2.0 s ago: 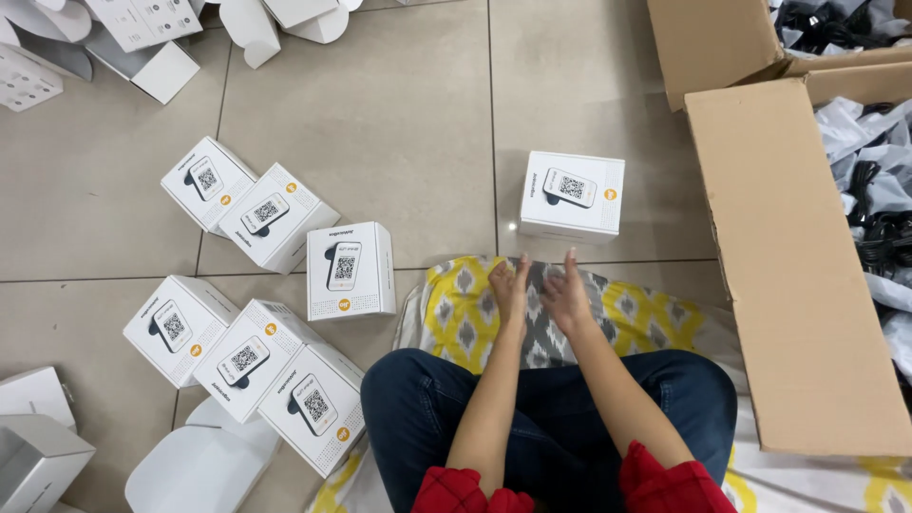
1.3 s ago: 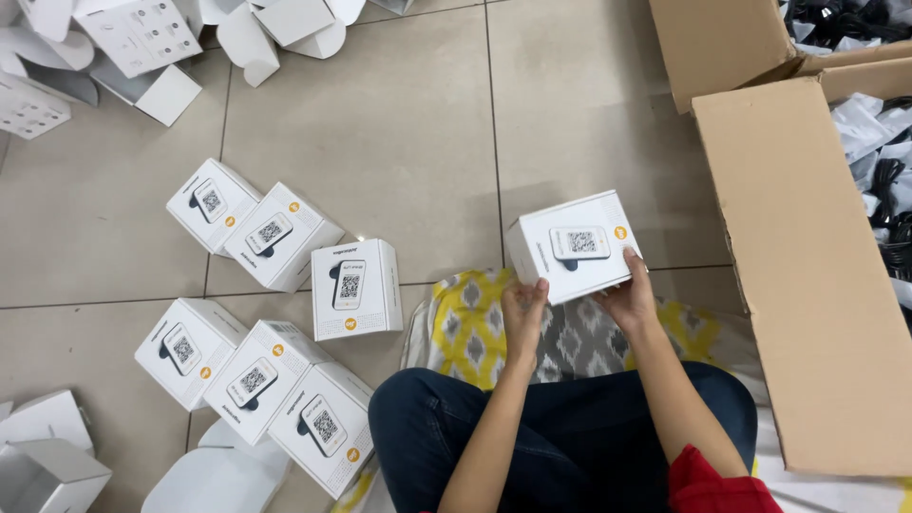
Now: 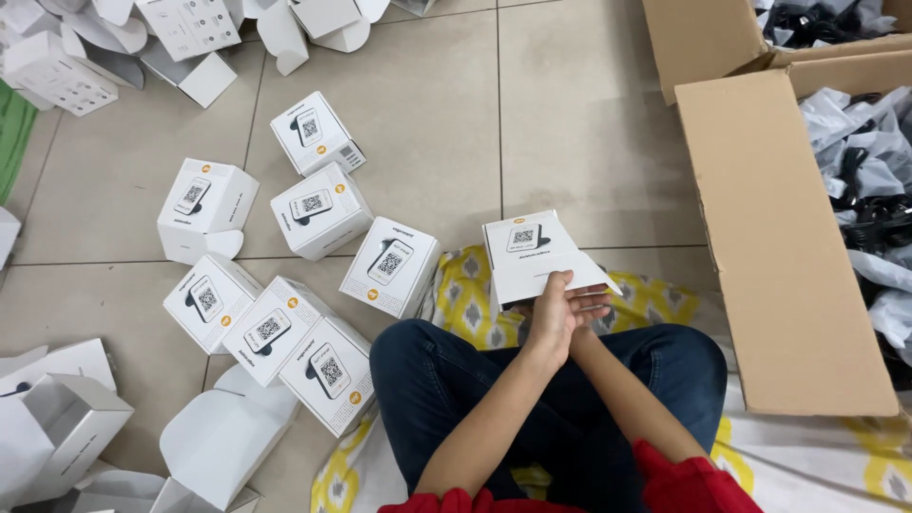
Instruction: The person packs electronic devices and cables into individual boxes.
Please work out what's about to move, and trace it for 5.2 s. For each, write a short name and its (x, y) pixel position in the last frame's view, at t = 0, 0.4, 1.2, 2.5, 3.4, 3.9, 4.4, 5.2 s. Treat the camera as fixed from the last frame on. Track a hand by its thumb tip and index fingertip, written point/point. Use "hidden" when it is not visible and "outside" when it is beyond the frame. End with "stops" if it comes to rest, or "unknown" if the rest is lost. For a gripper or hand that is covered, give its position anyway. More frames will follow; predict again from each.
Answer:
white product box with QR picture: (536, 259) (530, 269) (524, 265) (525, 266) (525, 266) (525, 266) (526, 274) (519, 277)
coiled black cable: hidden hidden hidden (880, 144) (522, 262) (522, 262) hidden hidden
adapter in translucent bag: hidden hidden hidden (903, 246) (562, 285) (534, 284) (533, 273) (521, 266)
left hand: (565, 267)/(593, 273) (528, 245)/(509, 230) (541, 302)/(540, 300) (827, 120)/(826, 134) (555, 300)/(552, 267) (537, 312)/(525, 276) (520, 282)/(522, 263) (526, 305)/(515, 305)
right hand: (531, 318)/(531, 295) (512, 323)/(542, 290) (657, 315)/(655, 300) (902, 251)/(900, 253) (583, 272)/(579, 264) (557, 289)/(548, 265) (544, 306)/(542, 258) (534, 300)/(555, 261)

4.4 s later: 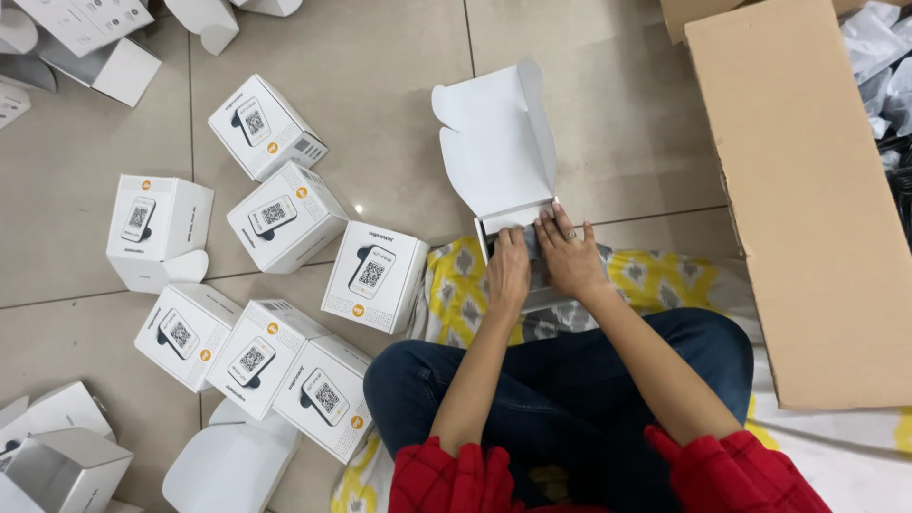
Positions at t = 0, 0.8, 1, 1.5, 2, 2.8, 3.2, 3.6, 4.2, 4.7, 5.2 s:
white product box with QR picture: (523, 245) (516, 252) (515, 247) (525, 240) (513, 229) (528, 243) (532, 243) (537, 249) (539, 254) (532, 253) (544, 246)
white cardboard insert: hidden hidden (520, 264) (524, 242) (512, 212) hidden hidden hidden hidden hidden hidden
left hand: (518, 252)/(518, 231) (527, 277)/(516, 278) (524, 252)/(511, 256) (518, 219)/(511, 218) (484, 244)/(477, 203) (496, 247)/(483, 231) (491, 245)/(488, 241) (499, 260)/(489, 258) (515, 271)/(483, 235) (457, 238)/(438, 221) (501, 234)/(486, 219)
right hand: (547, 273)/(539, 222) (535, 272)/(554, 228) (533, 271)/(554, 231) (526, 272)/(537, 230) (535, 242)/(531, 200) (555, 249)/(567, 231) (554, 257)/(554, 246) (561, 263)/(564, 251) (557, 262)/(559, 245) (649, 231)/(647, 217) (588, 209)/(593, 218)

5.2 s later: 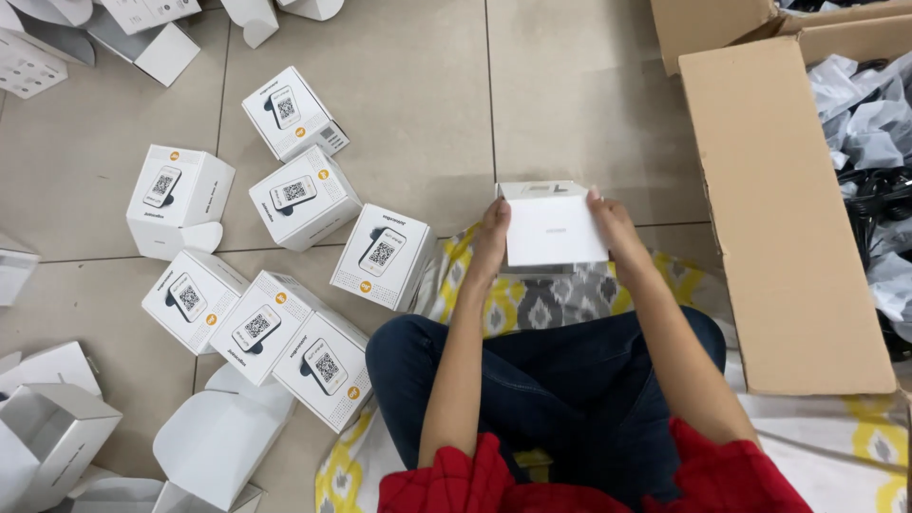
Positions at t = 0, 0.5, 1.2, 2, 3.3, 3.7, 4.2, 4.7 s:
white product box with QR picture: (550, 228) (542, 217) (531, 232) (539, 226) outside hidden hidden hidden
white product box with QR picture: (383, 256) (383, 256) (383, 256) (383, 256) (383, 256) (383, 256) (381, 221) (534, 235)
left hand: (514, 208)/(498, 202) (517, 183)/(496, 188) (516, 259)/(502, 259) (524, 256)/(499, 241) (795, 512)/(798, 507) (510, 226)/(488, 204) (370, 240)/(347, 251) (511, 225)/(486, 199)
right hand: (593, 193)/(595, 210) (589, 163)/(578, 173) (558, 248)/(566, 248) (554, 252)/(574, 250) outside (587, 255)/(592, 236) (408, 215)/(429, 193) (583, 244)/(570, 249)

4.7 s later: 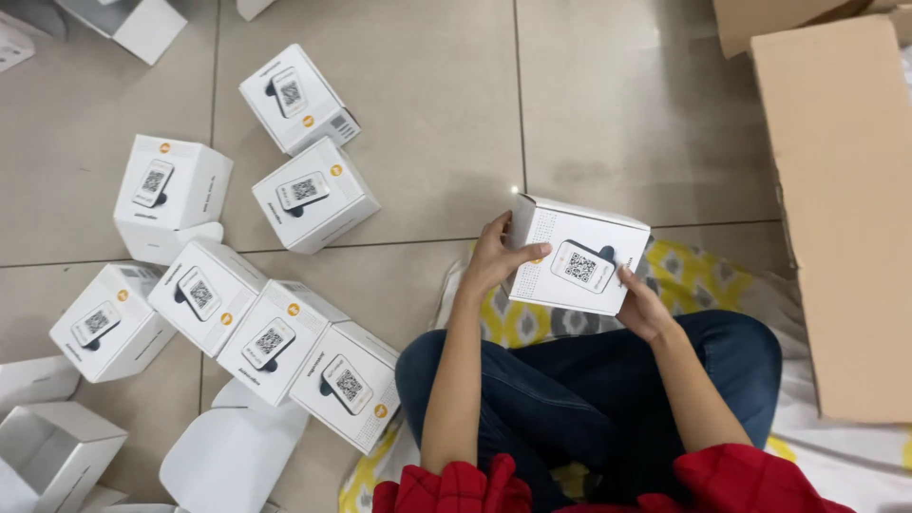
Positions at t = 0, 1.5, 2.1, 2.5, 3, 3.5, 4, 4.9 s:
white product box with QR picture: (576, 258) (614, 263) (584, 234) (581, 238) (561, 229) (576, 241) stops
coiled black cable: hidden hidden hidden hidden hidden hidden (878, 195) (810, 248)
adapter in translucent bag: hidden hidden hidden hidden hidden hidden (907, 113) (589, 224)
white cardboard insert: hidden hidden (590, 219) (597, 226) (483, 208) (499, 275) stops
left hand: (551, 249)/(515, 209) (607, 262)/(607, 250) (565, 252)/(588, 199) (571, 263)/(583, 201) (509, 229)/(453, 214) (705, 219)/(696, 193) (894, 150)/outside (555, 172)/(586, 191)
right hand: (624, 261)/(604, 260) (562, 302)/(585, 259) (572, 296)/(576, 287) (564, 299)/(578, 283) (546, 298)/(569, 272) (706, 261)/(710, 232) outside outside

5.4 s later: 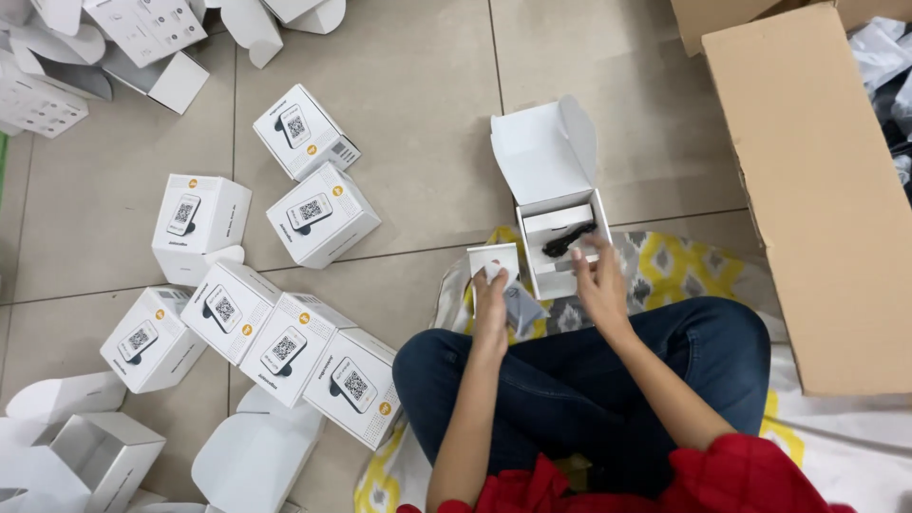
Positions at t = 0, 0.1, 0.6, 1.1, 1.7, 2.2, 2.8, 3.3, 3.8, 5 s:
adapter in translucent bag: (519, 304) (535, 292) (565, 298) (552, 259) (550, 249) (551, 244) (548, 241) (548, 237) hidden hidden
white cardboard insert: (493, 271) (493, 271) (493, 271) (493, 271) (493, 271) (493, 271) (493, 271) (482, 272) (531, 234) (555, 238)
left hand: (505, 274)/(504, 268) (518, 261)/(505, 249) (572, 335)/(545, 268) (559, 285)/(545, 246) (542, 261)/(549, 237) (538, 256)/(540, 228) (539, 271)/(533, 258) (490, 270)/(471, 268) (517, 274)/(478, 202) (518, 251)/(545, 214)
right hand: (578, 254)/(598, 232) (562, 276)/(540, 277) (563, 311)/(563, 294) (566, 260)/(568, 249) (557, 270)/(559, 222) (563, 272)/(559, 220) (572, 258)/(566, 217) (570, 257)/(581, 219) (590, 251)/(621, 193) (582, 289)/(582, 214)

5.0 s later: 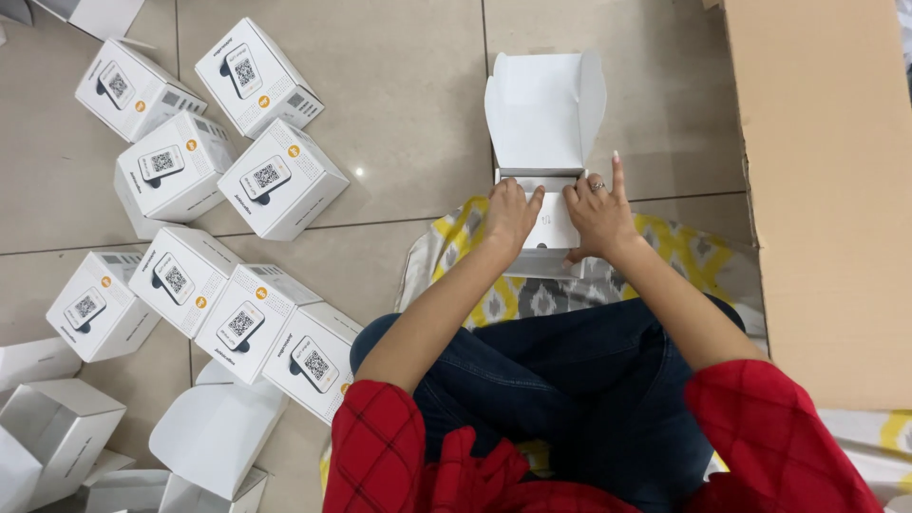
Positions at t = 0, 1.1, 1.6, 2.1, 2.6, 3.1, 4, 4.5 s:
white product box with QR picture: (543, 219) (540, 214) (535, 211) (533, 204) (537, 214) (550, 235) (544, 239) (540, 254)
white cardboard insert: (547, 214) (538, 200) (533, 193) (534, 192) (537, 200) hidden hidden hidden
left hand: (506, 224)/(538, 185) (501, 226)/(508, 179) (495, 218)/(499, 190) (529, 224)/(500, 185) (487, 156)/(475, 141) (512, 236)/(498, 218) (537, 251)/(492, 212) (533, 293)/(495, 270)
right hand: (572, 269)/(577, 189) (555, 233)/(584, 163) (551, 228)/(579, 173) (535, 234)/(597, 168) (583, 138)/(592, 116) (581, 244)/(581, 234) (566, 233)/(604, 193) (556, 281)/(579, 257)

